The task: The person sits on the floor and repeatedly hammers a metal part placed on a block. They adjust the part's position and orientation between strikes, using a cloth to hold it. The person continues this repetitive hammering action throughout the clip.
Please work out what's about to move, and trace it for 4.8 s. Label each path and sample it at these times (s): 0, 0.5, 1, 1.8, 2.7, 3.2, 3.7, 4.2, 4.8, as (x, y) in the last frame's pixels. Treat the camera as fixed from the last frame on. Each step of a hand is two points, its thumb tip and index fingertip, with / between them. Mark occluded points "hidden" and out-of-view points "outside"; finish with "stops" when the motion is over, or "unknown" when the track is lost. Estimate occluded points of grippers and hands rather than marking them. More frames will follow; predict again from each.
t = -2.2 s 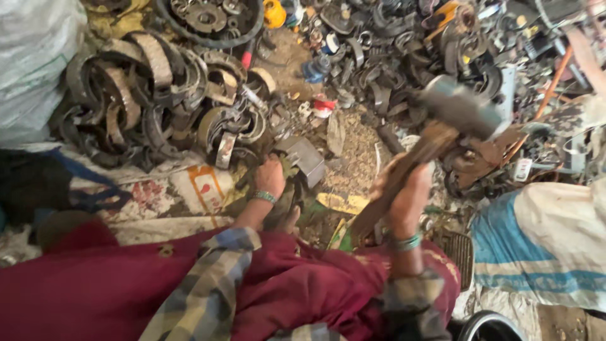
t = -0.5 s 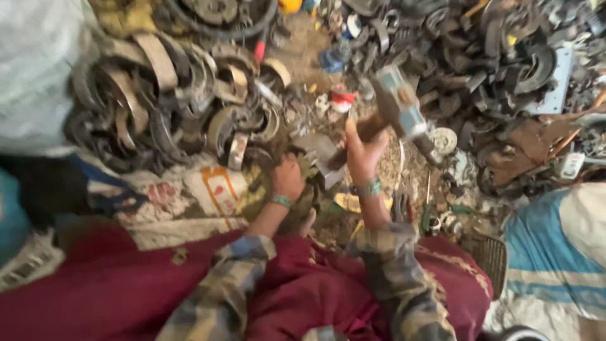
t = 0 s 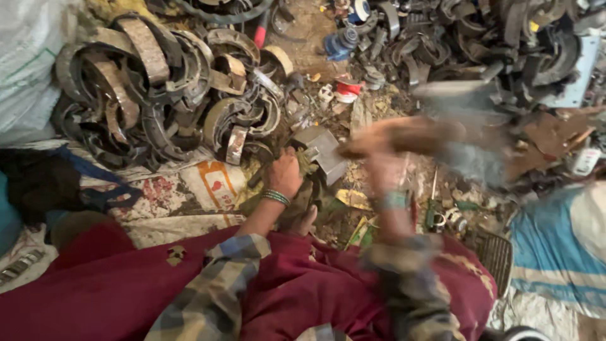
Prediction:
wooden-handled hammer: (436, 135) (394, 176) (375, 205) (383, 201) stops
olive green cloth: (301, 191) (294, 185) (302, 175) (280, 167) (268, 195) (273, 201) (273, 199) (272, 200) (263, 197)
grey steel block: (322, 153) (322, 153) (322, 153) (322, 153) (322, 153) (323, 141) (327, 142) (325, 141) (347, 151)
curved dark brake shoe: (309, 154) (303, 151) (378, 156) (597, 172) hidden hidden hidden hidden hidden
left hand: (293, 171)/(290, 154) (288, 163)/(285, 149) (321, 178)/(313, 158) (296, 161)/(302, 145) (276, 189)/(272, 181) (281, 183)/(278, 182) (286, 198)/(280, 189) (282, 195)/(278, 187) (266, 163)/(260, 144)
right hand: (369, 115)/(371, 119) (376, 175)/(378, 181) (385, 179)/(394, 175) outside (333, 169)/(360, 131) (322, 139)/(349, 120) (320, 134)/(341, 112) (318, 143)/(340, 117) (279, 233)/(271, 209)

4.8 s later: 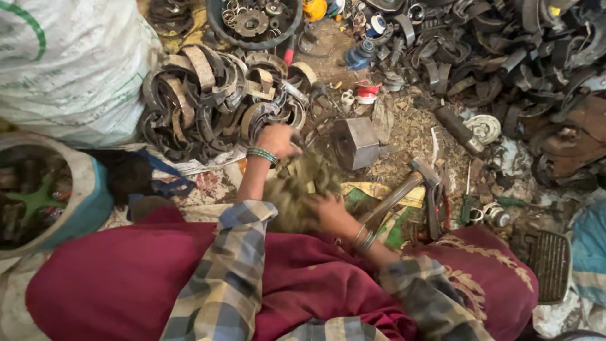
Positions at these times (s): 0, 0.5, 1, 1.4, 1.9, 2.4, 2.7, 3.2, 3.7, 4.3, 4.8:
olive green cloth: (301, 189) (307, 192) (307, 192) (307, 192) (307, 192) (307, 192) (307, 192) (307, 192) (297, 191) (300, 192) (346, 180)
curved brake shoe with tan lining: hidden hidden (332, 123) (387, 154) (390, 155) (384, 162) (377, 160) (368, 165) (395, 174) (392, 165) (384, 164)
left hand: (300, 155)/(296, 140) (288, 127)/(290, 118) (316, 123)/(314, 116) (372, 144)/(369, 144) (379, 145)/(382, 143) (380, 128)/(367, 125) (371, 122)/(364, 127) (365, 139)/(355, 142) (274, 209)/(320, 189) (305, 190)/(309, 177) (359, 176)/(353, 154)
right hand: (313, 220)/(305, 197) (323, 224)/(315, 196) (369, 180)/(383, 149) (407, 170)/(402, 160) (413, 163)/(390, 169) (425, 158)/(388, 176) (419, 163)/(385, 181) (389, 180)/(385, 165) (409, 166)/(404, 168) (399, 166)/(403, 155) (383, 171)/(387, 161)

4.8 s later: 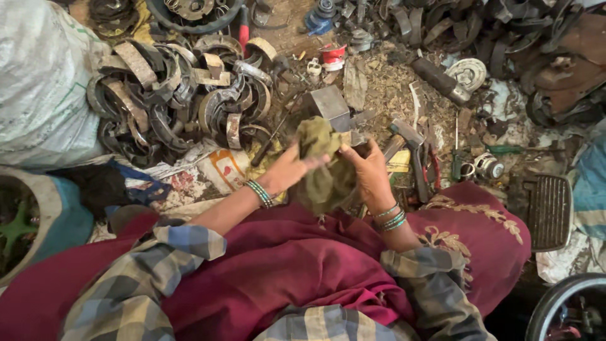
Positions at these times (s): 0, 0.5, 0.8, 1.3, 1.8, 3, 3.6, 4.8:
wooden-handled hammer: (390, 150) (390, 150) (390, 150) (390, 150) (379, 154) (329, 125) (331, 115) (288, 125)
olive green cloth: (320, 163) (317, 171) (313, 174) (311, 150) (313, 148) (319, 149) stops
curved brake shoe with tan lining: (347, 140) (343, 150) (333, 154) (307, 119) (309, 115) (315, 115) (315, 111) hidden
left hand: (323, 158)/(316, 135) (307, 162)/(308, 138) (318, 186)/(316, 158) (305, 139)/(291, 125) (309, 132)/(295, 109) (311, 130)/(301, 111) stops
right hand: (343, 148)/(348, 137) (331, 157)/(340, 144) (321, 166)/(329, 154) (355, 145)/(358, 130) (375, 159)/(394, 172) (340, 150)/(357, 136) (341, 144)/(362, 129) (325, 137)/(339, 123)

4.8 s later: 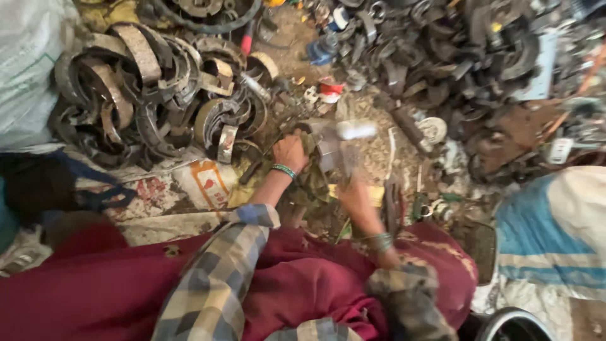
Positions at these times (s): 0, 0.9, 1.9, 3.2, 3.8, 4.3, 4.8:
wooden-handled hammer: (347, 159) (362, 162) (501, 134) (372, 148) (339, 159) (524, 120) (503, 98)
olive green cloth: (308, 172) (304, 169) (304, 173) (300, 170) (295, 177) (300, 177) (301, 172)
left hand: (303, 155)/(298, 139) (296, 147)/(292, 143) (300, 158)/(292, 147) (290, 154)/(286, 150) (289, 151)/(284, 145) (290, 158)/(284, 155) (290, 157)/(285, 155)
right hand: (347, 169)/(360, 159) (350, 185)/(365, 177) (447, 160)/(454, 159) (359, 178)/(370, 175) (333, 182)/(347, 175) (421, 118)/(442, 107) (435, 145)/(434, 158)

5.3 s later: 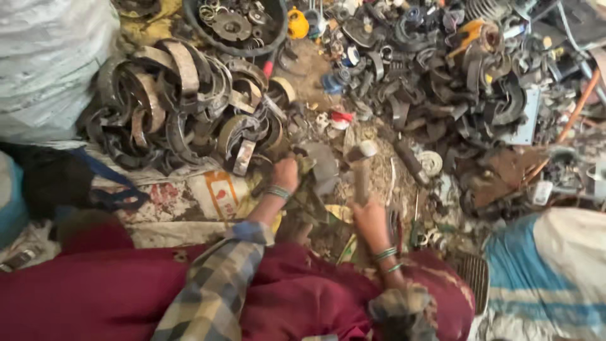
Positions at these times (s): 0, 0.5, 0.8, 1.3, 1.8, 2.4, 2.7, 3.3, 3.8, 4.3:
wooden-handled hammer: (361, 178) (530, 175) (356, 173) (535, 169) (510, 156) (386, 171) (551, 180) (470, 159) (359, 182) (541, 188)
left hand: (291, 163)/(291, 158) (293, 171)/(291, 168) (293, 166)/(291, 165) (294, 172)/(291, 167) (294, 172)/(291, 167) (292, 167)/(290, 163) (292, 173)/(289, 168) (293, 171)/(290, 169) (293, 169)/(292, 164) (296, 177)/(293, 175)
right hand: (347, 199)/(361, 199) (391, 166)/(406, 160) (346, 195)/(354, 200) (372, 175)/(383, 171) (463, 184)/(452, 181) (377, 191)/(374, 197) (493, 169)/(496, 154) (444, 188)/(429, 191) (357, 200)/(358, 206) (481, 191)/(458, 179)

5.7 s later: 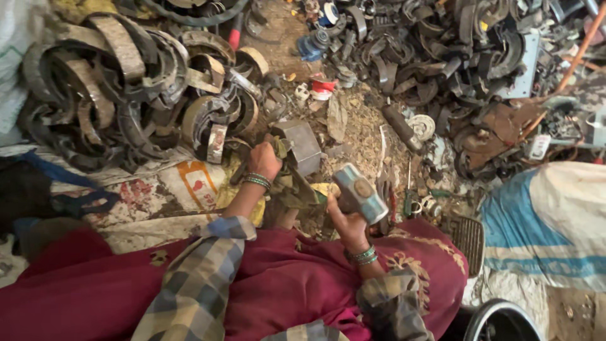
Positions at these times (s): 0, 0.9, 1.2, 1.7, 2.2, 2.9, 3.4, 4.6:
wooden-handled hammer: (350, 201) (376, 156) (380, 156) (359, 169) (367, 156) (323, 168) (506, 140) (360, 166)
right hand: (329, 199)/(335, 198) (350, 155)/(359, 153) (364, 160)/(367, 154) (348, 154)/(356, 154) (337, 146)/(340, 142) (323, 157)/(328, 153) (400, 137)/(388, 134) (359, 164)/(358, 177)

